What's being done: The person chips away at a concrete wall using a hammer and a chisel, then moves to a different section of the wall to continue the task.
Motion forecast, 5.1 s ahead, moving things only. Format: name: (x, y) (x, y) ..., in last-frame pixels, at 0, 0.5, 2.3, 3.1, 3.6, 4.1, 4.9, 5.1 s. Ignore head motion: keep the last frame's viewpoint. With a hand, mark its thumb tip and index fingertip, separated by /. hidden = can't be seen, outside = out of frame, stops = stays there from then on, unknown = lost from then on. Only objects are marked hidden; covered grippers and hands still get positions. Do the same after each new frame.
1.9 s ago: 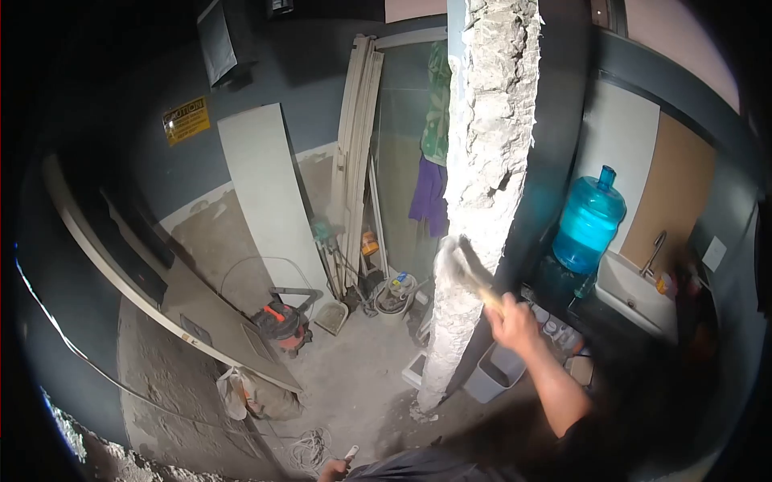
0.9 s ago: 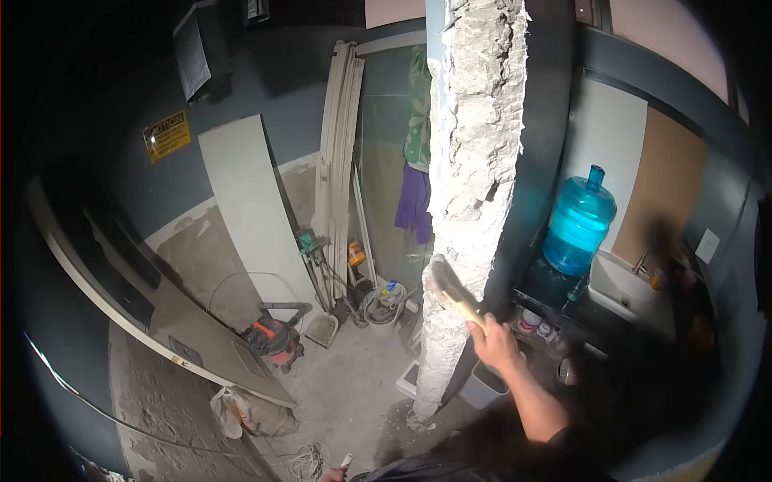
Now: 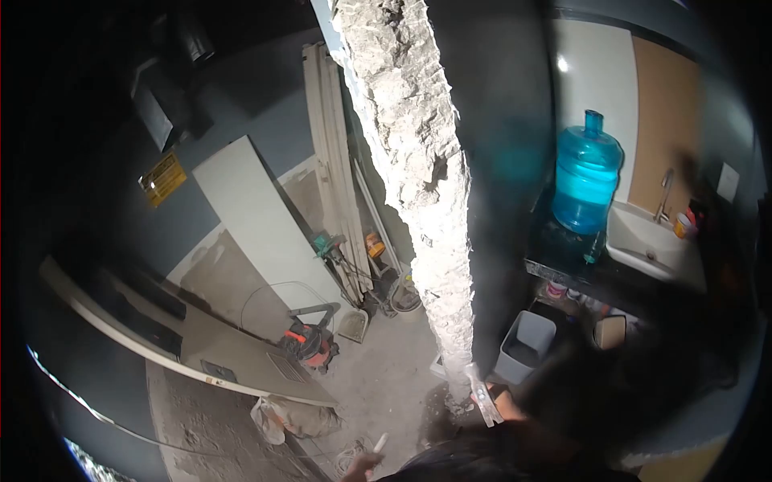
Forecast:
claw hammer with wooden handle: (484, 398) (538, 407) (585, 399) (560, 331) (516, 332) (542, 348) (528, 357) (502, 338)
white-handled chisel: (380, 445) outside (462, 455) (470, 299) (466, 298) (462, 301) stops
left hand: (380, 454)/(383, 459) outside (481, 471)/(473, 470) (474, 314)/(463, 304) (471, 312)/(459, 310) (463, 311)/(457, 312) stops
right hand: (477, 397)/(479, 394) (552, 409)/(554, 408) (595, 404)/(598, 399) (536, 348)/(541, 354) (511, 339)/(513, 336) (521, 340)/(522, 340) (506, 340)/(516, 344) (504, 338)/(512, 339)

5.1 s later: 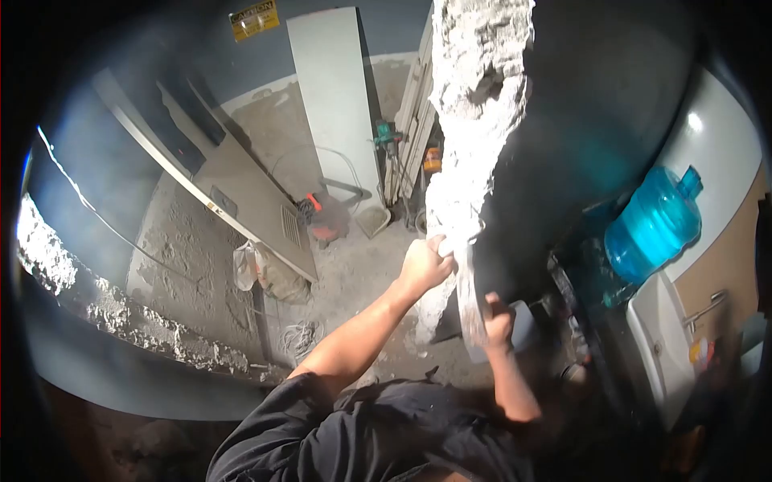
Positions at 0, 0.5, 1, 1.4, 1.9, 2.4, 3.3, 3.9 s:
claw hammer with wooden handle: (472, 304) (492, 370) (493, 356) (496, 344) (485, 290) (476, 304) (493, 336) (473, 295)
right hand: (473, 305)/(480, 312) (481, 321)/(483, 328) (479, 313)/(479, 318) (477, 309)/(478, 315) (472, 309)/(477, 311) (476, 313)/(476, 316) (478, 324)/(480, 325) (470, 310)/(475, 316)

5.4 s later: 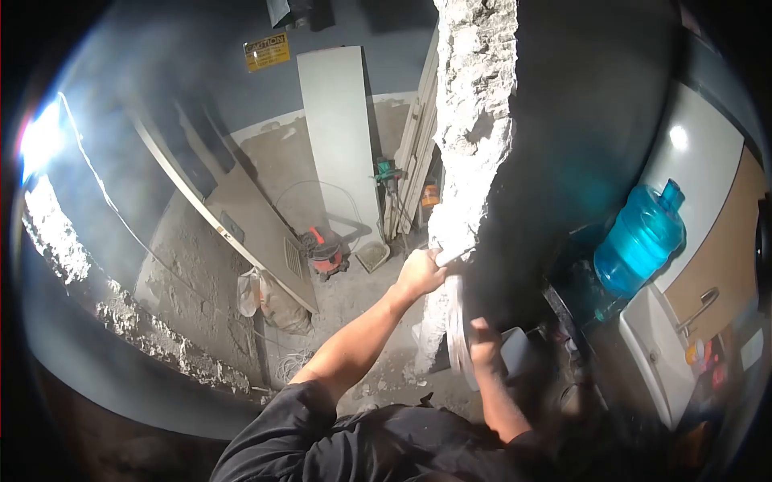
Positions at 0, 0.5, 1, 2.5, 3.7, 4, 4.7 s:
claw hammer with wooden handle: (462, 335) (480, 370) (465, 357) (511, 358) (501, 358) (498, 298) (499, 361)
white-handled chisel: (451, 254) (451, 256) (443, 247) (459, 257) (460, 257) (462, 254) (449, 289)
left hand: (445, 263)/(444, 259) (444, 268)/(443, 259) (435, 258)/(432, 256) (454, 272)/(453, 262) (461, 272)/(458, 270) (462, 271)/(457, 271) (445, 300)/(441, 295)
right hand: (466, 324)/(470, 332) (472, 323)/(477, 330) (467, 318)/(470, 329) (491, 365)/(489, 358) (466, 357)/(480, 332) (484, 324)/(475, 330) (483, 371)/(484, 372)

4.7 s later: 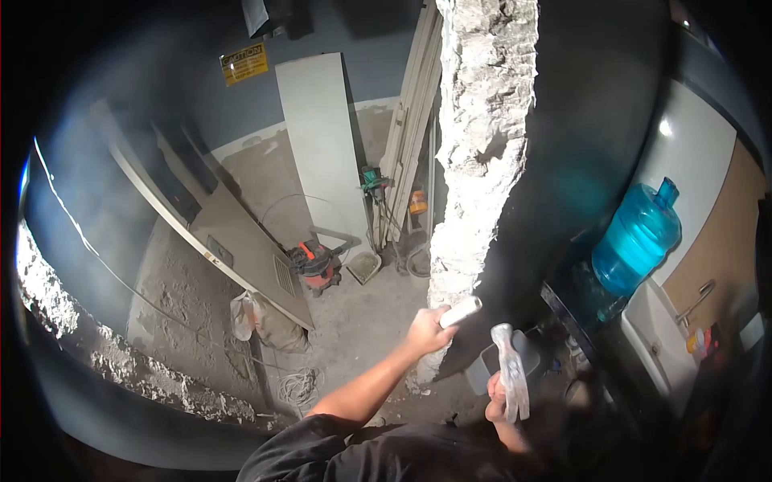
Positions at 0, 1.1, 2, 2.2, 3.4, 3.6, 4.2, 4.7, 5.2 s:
claw hammer with wooden handle: (510, 376) (487, 377) (478, 385) (488, 323) (522, 395) (485, 307) (470, 327) (486, 336) (523, 332)
white-handled chisel: (458, 313) (466, 277) (467, 276) (465, 282) (463, 275) (460, 276) (455, 278) (462, 276) (456, 284)
left hand: (455, 325)/(451, 320) (460, 292)/(461, 291) (460, 293)/(459, 294) (463, 295)/(462, 296) (464, 291)/(460, 290) (463, 291)/(459, 292) (460, 289)/(459, 289) (461, 293)/(457, 293) (457, 301)/(454, 296)
right hand: (496, 388)/(496, 388) (454, 364)/(460, 359) (450, 373)/(454, 366) (473, 346)/(468, 357) (498, 400)/(488, 366) (473, 338)/(473, 346) (459, 351)/(455, 357) (470, 349)/(459, 359) (513, 353)/(497, 345)

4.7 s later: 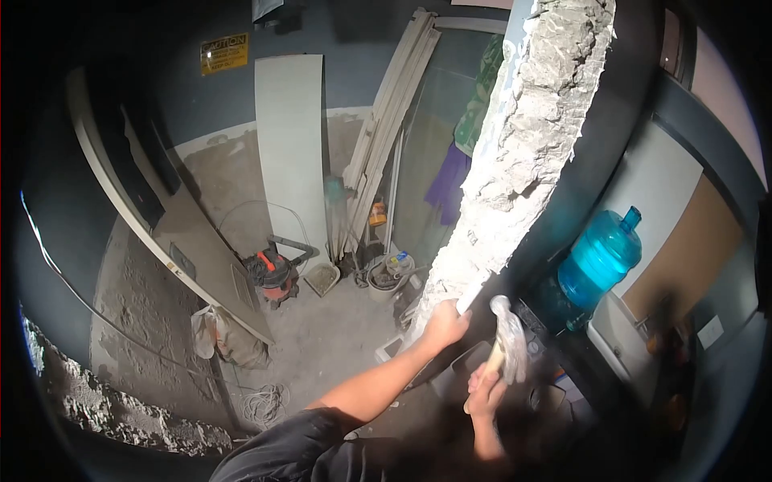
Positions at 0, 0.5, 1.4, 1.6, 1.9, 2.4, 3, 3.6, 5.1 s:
claw hammer with wooden handle: (499, 352) (533, 346) (519, 392) (532, 400) (501, 389) (502, 409) (521, 397) (485, 360) (498, 371)
white-handled chisel: (468, 298) (463, 305) (363, 480) (369, 462) (402, 390) (471, 312) (467, 317) stops
left hand: (469, 314)/(462, 313) (466, 321)/(461, 316) outside (381, 468)/(374, 474) (412, 396)/(410, 402) (479, 326)/(471, 327) (475, 326)/(472, 320) (467, 328)/(462, 323) (463, 323)/(454, 321)
right hand: (488, 365)/(474, 375) (529, 365)/(507, 359) (522, 406)/(511, 402) (541, 409)/(529, 398) (514, 406)/(514, 406) (506, 422)/(514, 421) (502, 390)/(505, 381) (484, 366)/(488, 374) (483, 364)/(483, 362)

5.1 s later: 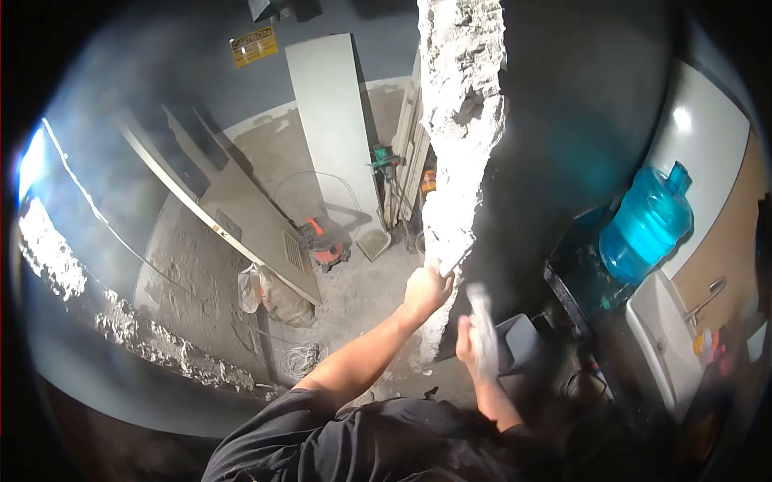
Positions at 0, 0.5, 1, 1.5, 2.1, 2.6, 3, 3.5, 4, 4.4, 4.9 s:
claw hammer with wooden handle: (480, 334) (471, 301) (490, 320) (501, 341) (476, 308) (468, 305) (459, 278) (491, 337) (492, 346) (465, 323) (471, 300)
white-handled chisel: (451, 263) (447, 261) (452, 257) (452, 255) (448, 250) (441, 249) (432, 238) (450, 269) (456, 257) stops
left hand: (449, 273)/(441, 271) (447, 275)/(438, 273) (448, 271)/(439, 270) (449, 270)/(440, 269) (443, 267)/(432, 271) (436, 262)/(428, 263) (429, 257)/(422, 258) (445, 282)/(439, 277) (449, 274)/(444, 263) stops
right hand: (461, 321)/(464, 319) (458, 316)/(460, 313) (467, 320)/(469, 324) (474, 317)/(474, 325) (456, 322)/(459, 319) (451, 306)/(457, 304) (446, 301)/(454, 313) (472, 352)/(476, 355) (470, 343)/(474, 346) (454, 325)/(462, 328) (462, 317)/(467, 320)

